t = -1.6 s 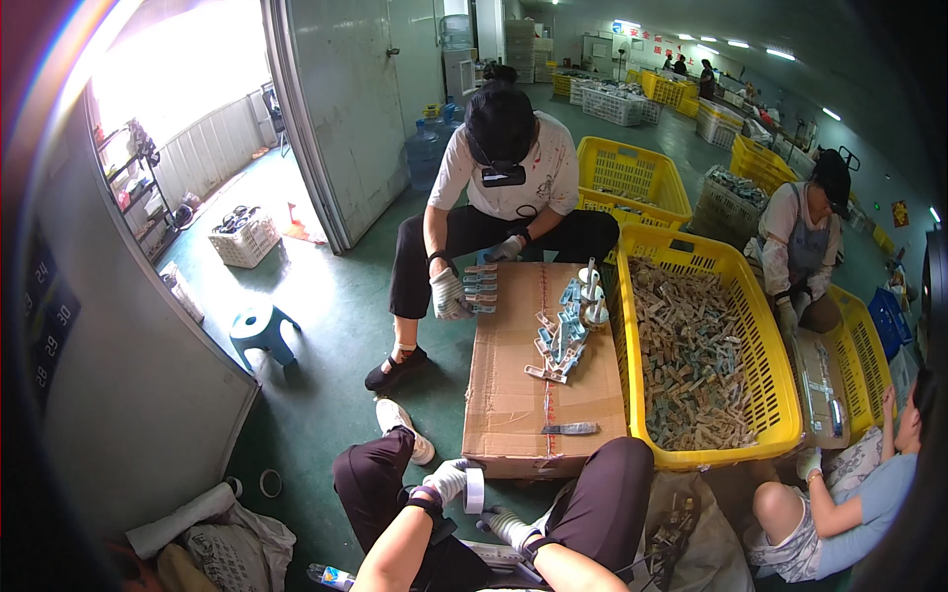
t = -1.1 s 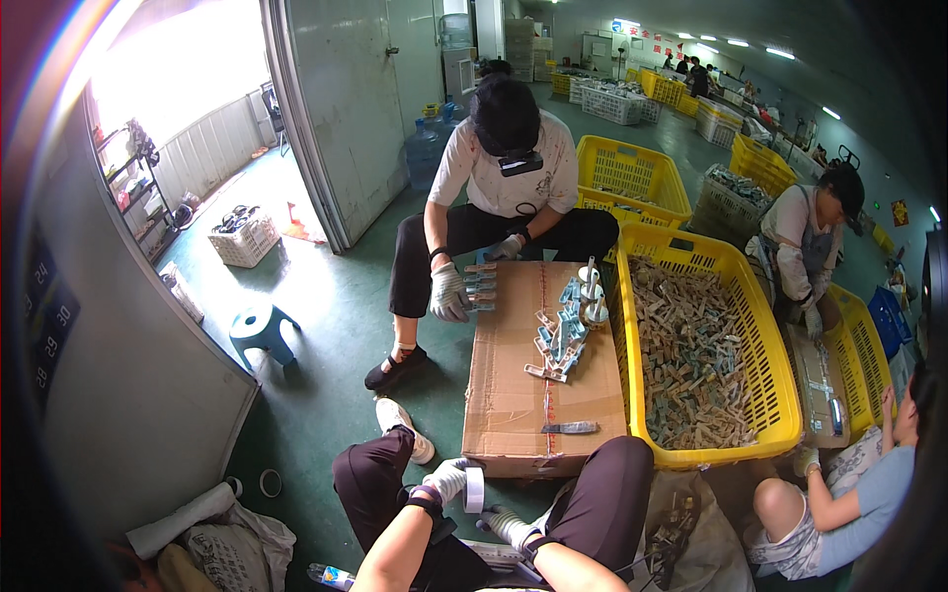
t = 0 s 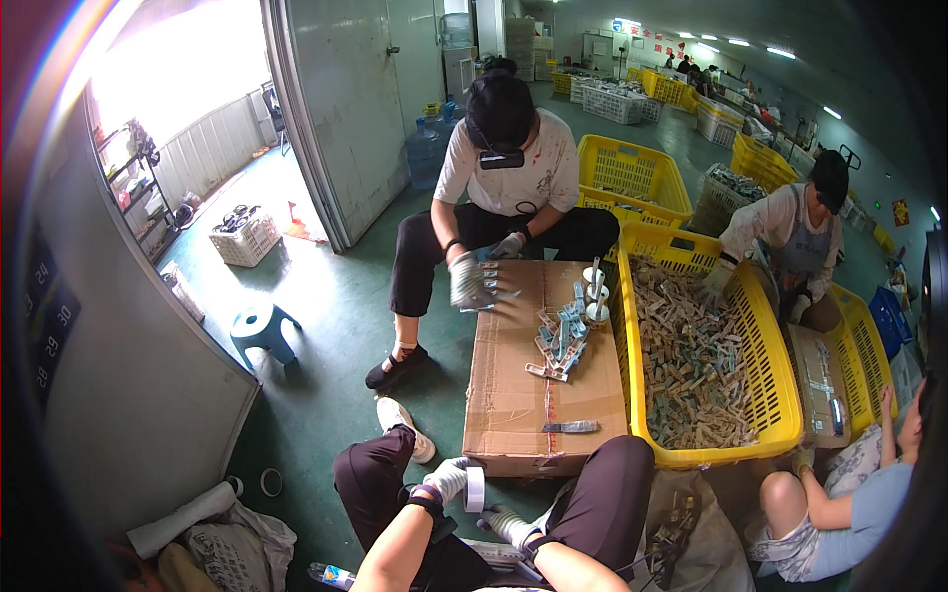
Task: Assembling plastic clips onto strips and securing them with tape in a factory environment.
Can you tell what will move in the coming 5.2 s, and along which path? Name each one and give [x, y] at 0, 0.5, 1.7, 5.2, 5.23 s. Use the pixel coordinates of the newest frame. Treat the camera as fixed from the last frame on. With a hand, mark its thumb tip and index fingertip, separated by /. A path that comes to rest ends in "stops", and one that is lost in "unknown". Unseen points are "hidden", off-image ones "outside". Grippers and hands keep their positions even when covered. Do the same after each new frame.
white tape roll: [474, 488] [474, 489] [461, 484] [446, 482] [447, 482]
left hand: [481, 472]/[484, 467] [481, 473]/[485, 467] [467, 464]/[472, 461] [451, 457]/[455, 463] [451, 457]/[455, 463]
right hand: [480, 514]/[477, 515] [479, 514]/[477, 516] [459, 509]/[452, 514] [452, 502]/[446, 502] [452, 502]/[446, 502]

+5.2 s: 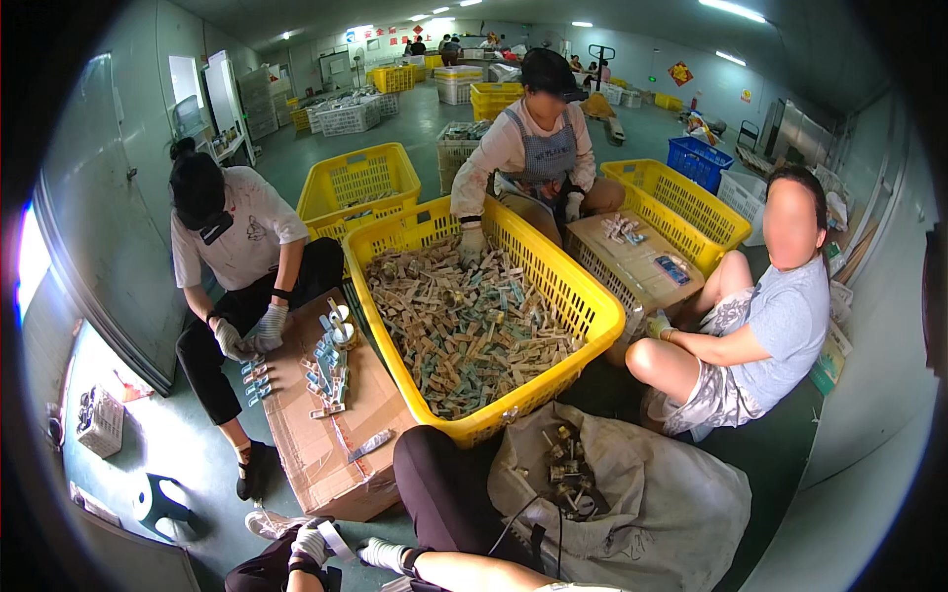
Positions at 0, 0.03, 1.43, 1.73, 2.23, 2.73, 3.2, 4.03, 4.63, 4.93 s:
white tape roll: [335, 540] [335, 540] [347, 539] [350, 545] [354, 545] [354, 544] [355, 547] [354, 551] [355, 542] [354, 540]
flat metal knife blade: [370, 444] [370, 444] [370, 444] [370, 444] [360, 448] [350, 452] [354, 457] [349, 454] [365, 467] [361, 483]
left hand: [322, 517]/[328, 520] [322, 517]/[328, 521] [339, 527]/[341, 516] [346, 531]/[345, 522] [349, 536]/[350, 523] [349, 534]/[351, 520] [351, 534]/[351, 521] [349, 537]/[348, 526] [351, 531]/[346, 517] [349, 524]/[346, 514]
right hand: [357, 553]/[355, 556] [357, 553]/[355, 556] [358, 513]/[357, 504] [364, 445]/[366, 434] [373, 448]/[375, 443] [344, 457]/[342, 454] [352, 461]/[349, 462] [342, 467]/[341, 465] [357, 486]/[357, 483] [352, 493]/[356, 496]

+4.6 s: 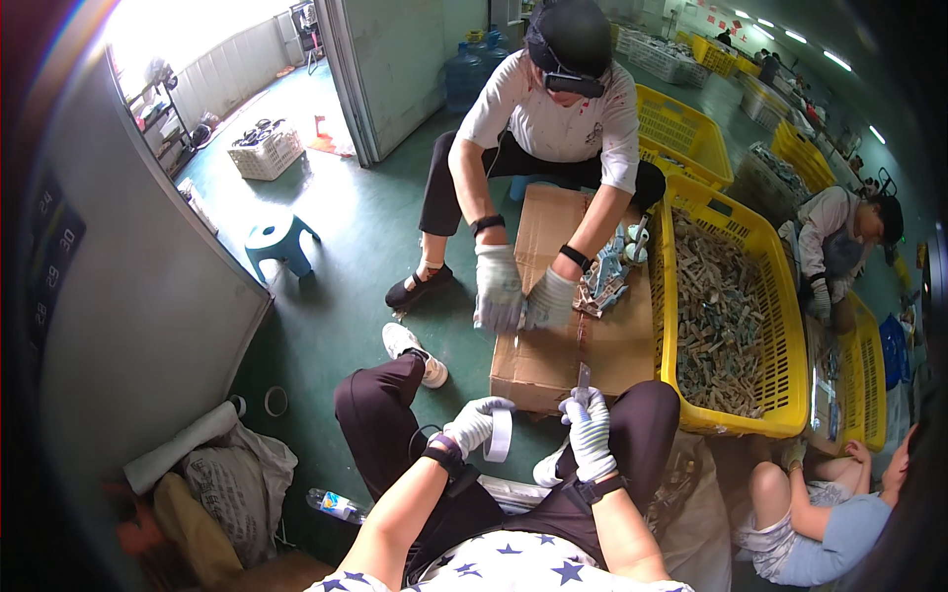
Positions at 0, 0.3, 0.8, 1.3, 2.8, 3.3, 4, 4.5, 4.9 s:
white tape roll: [498, 435] [499, 432] [499, 434] [499, 440] [511, 426] [538, 377] [567, 327] [587, 310] [593, 305]
flat metal knife blade: [582, 385] [561, 393] [551, 395] [542, 396] [581, 352] [589, 355] stops
left hand: [505, 423]/[512, 409] [510, 416]/[512, 405] [506, 423]/[514, 409] [501, 430]/[513, 418] [509, 414]/[521, 396] [527, 348]/[534, 329] [516, 246]/[499, 222] [530, 219]/[508, 214] [518, 214]/[488, 210]
right hand: [572, 399]/[574, 396] [558, 400]/[555, 404] [542, 409]/[544, 406] [549, 407]/[547, 402] [576, 365]/[587, 339] [554, 368]/[538, 363] [572, 367]/[557, 319] [595, 342]/[578, 320] [601, 338]/[577, 307]

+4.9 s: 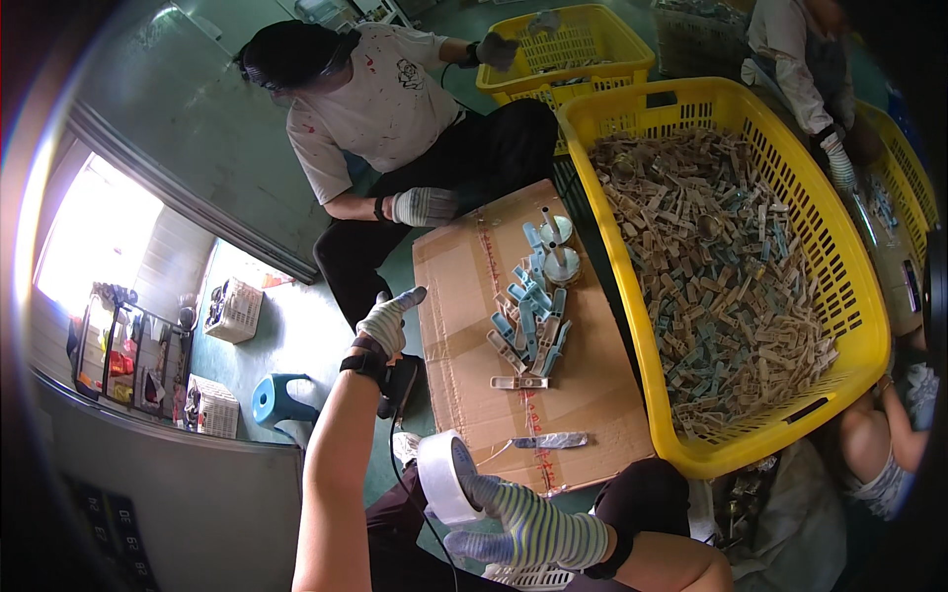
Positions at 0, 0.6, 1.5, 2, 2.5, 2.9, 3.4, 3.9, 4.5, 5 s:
white tape roll: [449, 478] [446, 480] [491, 537] [496, 539] [495, 533] [496, 532] [492, 531] [485, 527] stops
left hand: [414, 292]/[396, 295] [428, 333]/[414, 308] [451, 496]/[447, 472] [484, 524]/[488, 496] [490, 519]/[498, 508] [498, 521]/[504, 507] [498, 516]/[507, 498] [482, 517]/[493, 499] stops
right hand: [451, 542]/[432, 485] [452, 541]/[444, 479] [486, 538]/[485, 534] [489, 535]/[485, 532] [487, 519]/[480, 523] [488, 525]/[482, 522] [479, 550]/[477, 546] [483, 549]/[474, 548] [497, 520]/[491, 526] [482, 535]/[479, 537]

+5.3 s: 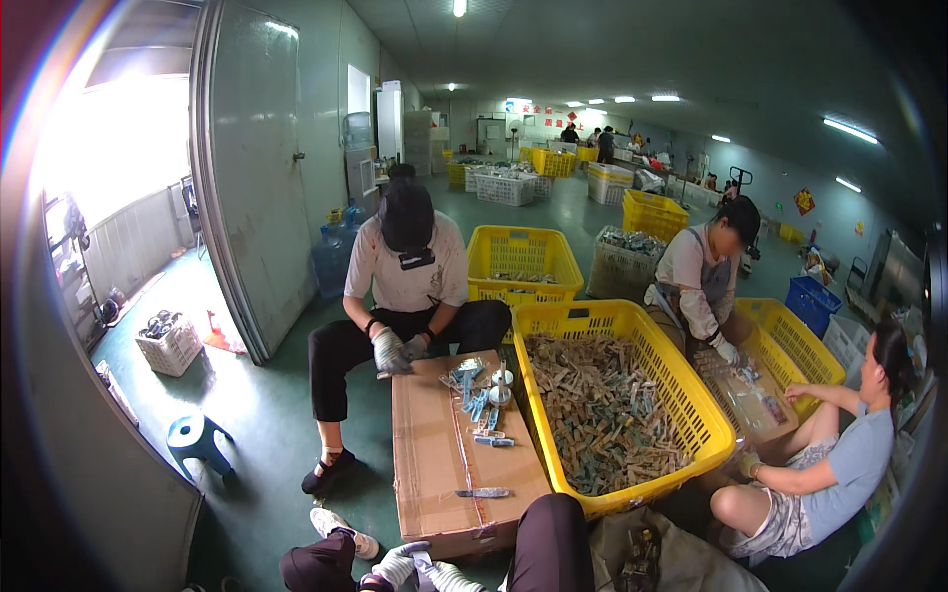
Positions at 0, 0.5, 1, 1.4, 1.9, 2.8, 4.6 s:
right hand: [423, 562]/[417, 570] [433, 566]/[426, 568] [466, 568]/[462, 569] [459, 566]/[456, 567] [448, 576]/[446, 576] [456, 580]/[454, 578] outside

